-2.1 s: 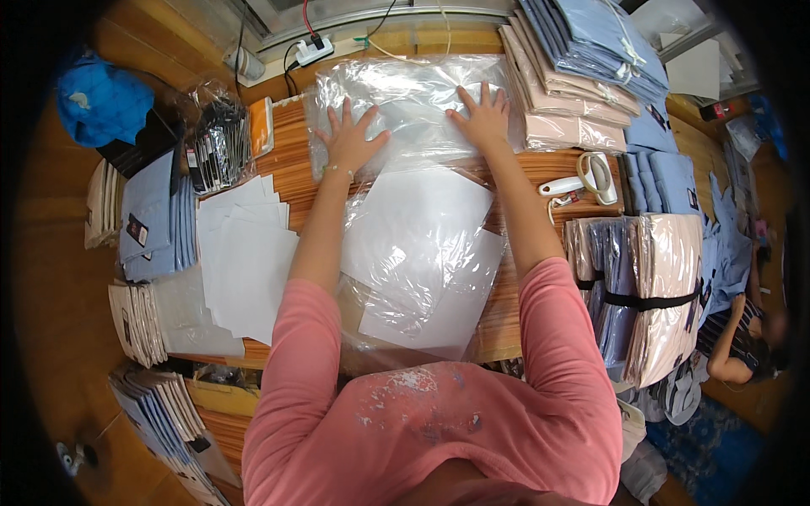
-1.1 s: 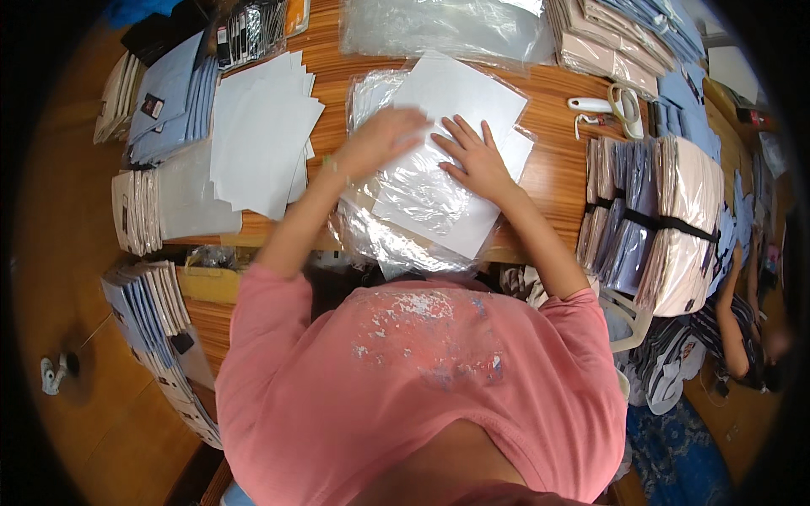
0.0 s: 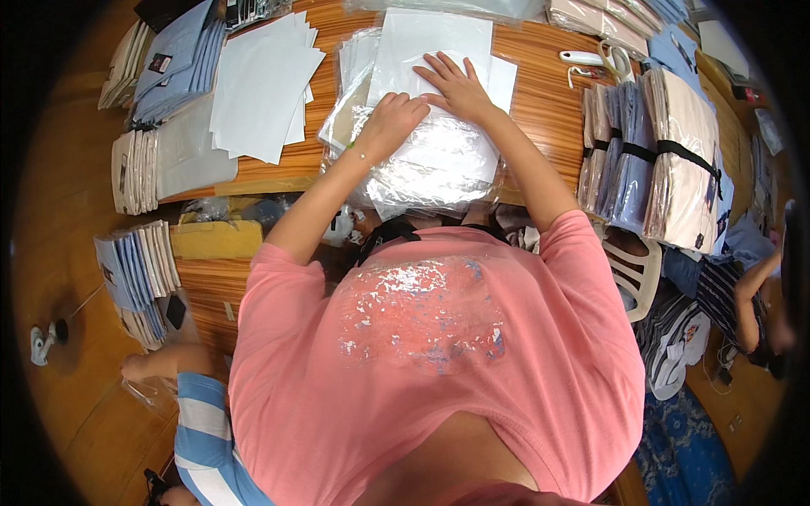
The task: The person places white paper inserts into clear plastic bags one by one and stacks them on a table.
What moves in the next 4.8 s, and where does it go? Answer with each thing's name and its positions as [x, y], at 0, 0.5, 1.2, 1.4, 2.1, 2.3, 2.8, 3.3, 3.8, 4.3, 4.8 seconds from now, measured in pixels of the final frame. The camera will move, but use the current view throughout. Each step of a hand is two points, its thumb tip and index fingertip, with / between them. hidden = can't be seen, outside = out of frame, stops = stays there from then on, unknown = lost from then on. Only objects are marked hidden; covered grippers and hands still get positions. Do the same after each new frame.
white paper insert: [430, 70] [430, 58] [421, 77] [421, 77] [421, 77] [421, 77] [421, 77] [429, 93] [405, 76] [256, 84] [253, 87]
clear plastic bag: [427, 91] [428, 82] [432, 86] [437, 89] [437, 96] [437, 97] [431, 93] [432, 94] [431, 63] outside outside
left hand: [414, 119]/[422, 112] [402, 177]/[413, 164] [395, 164]/[410, 148] [374, 158]/[382, 146] [367, 158]/[364, 154] [371, 159]/[363, 152] [359, 138]/[351, 133] [392, 146]/[389, 126] [365, 109]/[361, 93] [246, 139]/[237, 134] [417, 13]/outside
right hand: [420, 99]/[416, 67] [444, 95]/[439, 68] [461, 181]/[455, 172] [468, 181]/[463, 176] [470, 177]/[474, 174] [467, 176]/[481, 172] [455, 165]/[466, 133] [484, 66]/[492, 57] [505, 20]/[506, 16] [521, 2]/outside outside

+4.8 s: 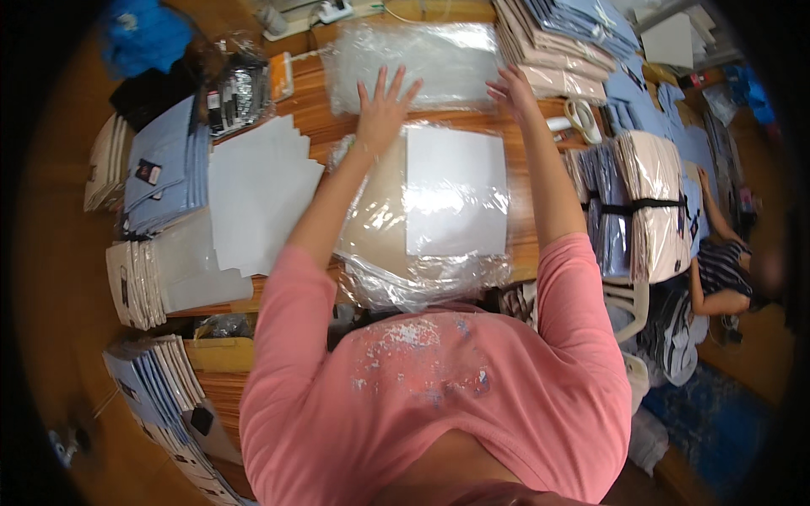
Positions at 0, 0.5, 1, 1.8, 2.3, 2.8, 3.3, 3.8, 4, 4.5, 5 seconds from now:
clear plastic bag: [415, 68] [413, 102] stops
white paper insert: [456, 192] [450, 188] [441, 171] [433, 165] [446, 181] [453, 195] [453, 195] [453, 195] [453, 195] [448, 185] [459, 196]
clear plastic bag: [456, 209] [449, 208] [442, 193] [438, 189] [450, 206] [448, 207] [450, 210] [448, 209] [446, 211] [451, 207] [450, 188]
left hand: [403, 109]/[418, 79] [457, 187]/[465, 167] [462, 182]/[466, 154] [456, 177]/[460, 150] [453, 173]/[454, 140] [440, 274]/[442, 266] [408, 267]/[405, 262] [408, 269]/[394, 267] [400, 267]/[380, 256] [447, 257]/[443, 243] [436, 231]/[432, 215]
right hand: [498, 70]/[506, 65] [459, 247]/[450, 228] [453, 255]/[449, 233] [461, 245]/[461, 244] [469, 282]/[467, 279] [495, 261]/[490, 256] [495, 257]/[494, 251] [487, 252]/[497, 246] [494, 254]/[513, 238] [457, 230]/[459, 223] [488, 143]/[500, 130]

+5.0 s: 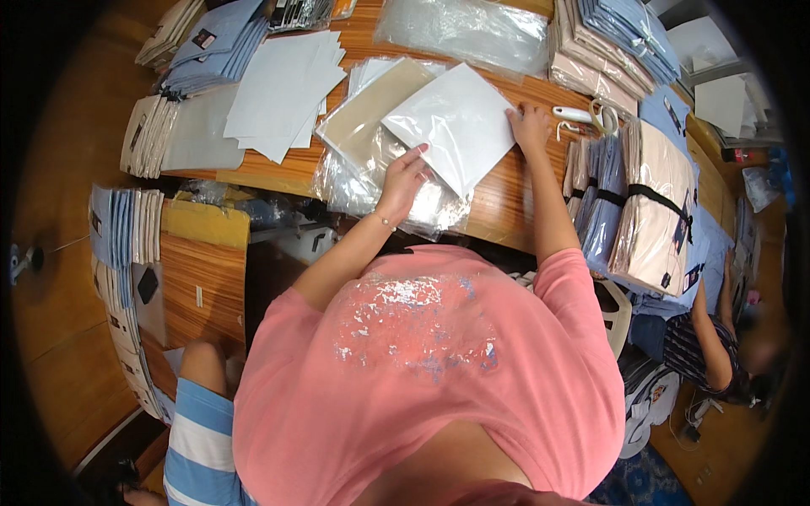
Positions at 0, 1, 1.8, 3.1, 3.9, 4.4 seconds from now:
white paper insert: [453, 126] [274, 86] [280, 88] stops
clear plastic bag: [453, 129] [449, 19] [451, 43] stops
white insert with brown back: [376, 116] [376, 116] [430, 106] [427, 102] [401, 72] [414, 111]
clear plastic bag: [380, 129] [380, 129] [426, 128] [424, 119] [376, 73] [429, 127]
left hand: [424, 160]/[427, 147] [254, 130]/[249, 119] [382, 143]/[371, 126] [374, 101]/[378, 98] [377, 70]/[384, 70] [470, 170]/[464, 155]
right hand: [507, 111]/[523, 105] [514, 43]/[521, 36] [438, 148]/[441, 126] [442, 134]/[442, 135] [449, 119]/[454, 107] [523, 166]/[516, 160]

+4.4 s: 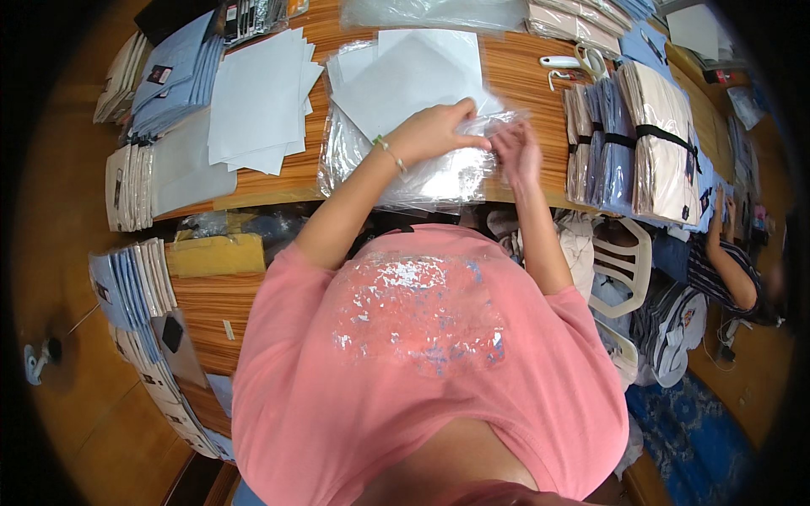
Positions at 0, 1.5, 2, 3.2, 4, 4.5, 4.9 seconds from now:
white insert with brown back: [411, 91] [410, 87] [420, 86] [438, 120] stops
clear plastic bag: [428, 104] [413, 113] [418, 111] [416, 115] stops
left hand: [478, 138]/[467, 124] [428, 97]/[438, 74] [437, 95]/[441, 69] [403, 202]/[401, 189] [405, 209]/[403, 203] [395, 198]/[390, 196] [394, 193]/[373, 195]
right hand: [524, 122]/[514, 117] [450, 190]/[442, 182] [451, 194]/[441, 187] [424, 200]/[405, 188] [482, 192]/[471, 182] [478, 176]/[479, 171] [482, 172]/[501, 160]

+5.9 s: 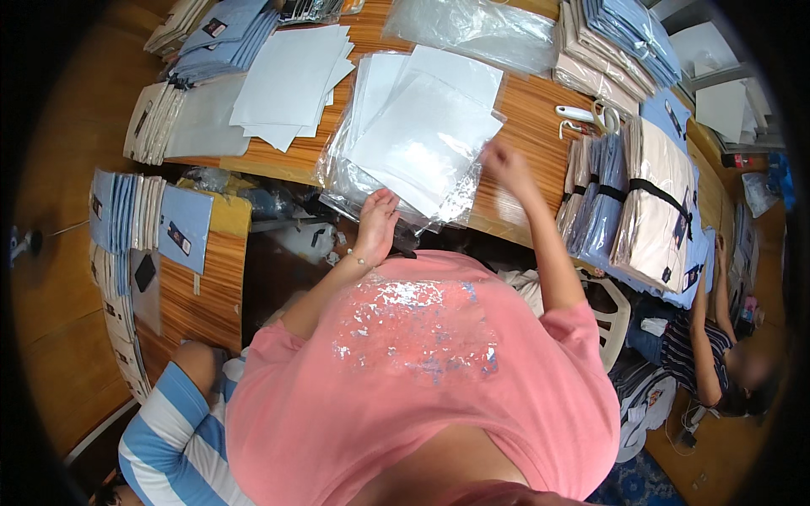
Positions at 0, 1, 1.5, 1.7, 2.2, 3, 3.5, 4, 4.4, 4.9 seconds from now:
white insert with brown back: [424, 142] [321, 60] [283, 70] stops
clear plastic bag: [424, 147] [465, 25] [469, 27] [475, 28] [467, 28] stops
white paper insert: [456, 83] [456, 83] [456, 83] [456, 83] [435, 97] [443, 101] [444, 96] [447, 91] [435, 93] [433, 95]
clear plastic bag: hidden [440, 133] [440, 133] [440, 133] [435, 126] [441, 127] [439, 121] [441, 117] [433, 118] [433, 117]
left hand: [388, 200]/[387, 190] [288, 99]/[271, 94] [267, 121]/[244, 129] [277, 128]/[243, 130] [439, 117]/[450, 109] [451, 117]/[463, 100] [450, 120]/[459, 98] [456, 136]/[470, 133] [443, 160]/[462, 151] [442, 205]/[450, 181]
right hand: [479, 160]/[481, 151] [541, 63]/[538, 51] [474, 44]/[486, 40] [483, 32]/[497, 25] [419, 149]/[427, 124] [432, 164]/[431, 158] [424, 191]/[419, 182] [424, 196]/[421, 190] [440, 210]/[435, 196] [464, 200]/[459, 184]

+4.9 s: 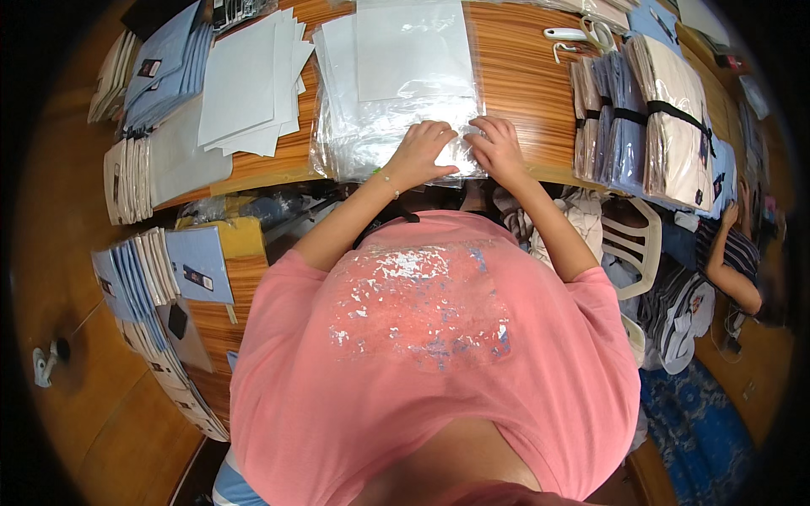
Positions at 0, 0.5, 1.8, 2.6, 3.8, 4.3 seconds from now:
white paper insert: [413, 48] [413, 48] [413, 48] [413, 48] [423, 73] [328, 51]
clear plastic bag: [415, 71] [417, 72] [421, 76] [421, 81] [426, 76] outside
left hand: [455, 161]/[456, 133] [448, 140]/[449, 136] [381, 149]/[377, 148] [382, 153]/[355, 138] [401, 130]/[406, 109] [277, 114]/[284, 90]
right hand: [476, 149]/[466, 133] [465, 145]/[463, 124] [484, 141]/[487, 140] [485, 149]/[505, 135] [481, 63]/[477, 71] outside

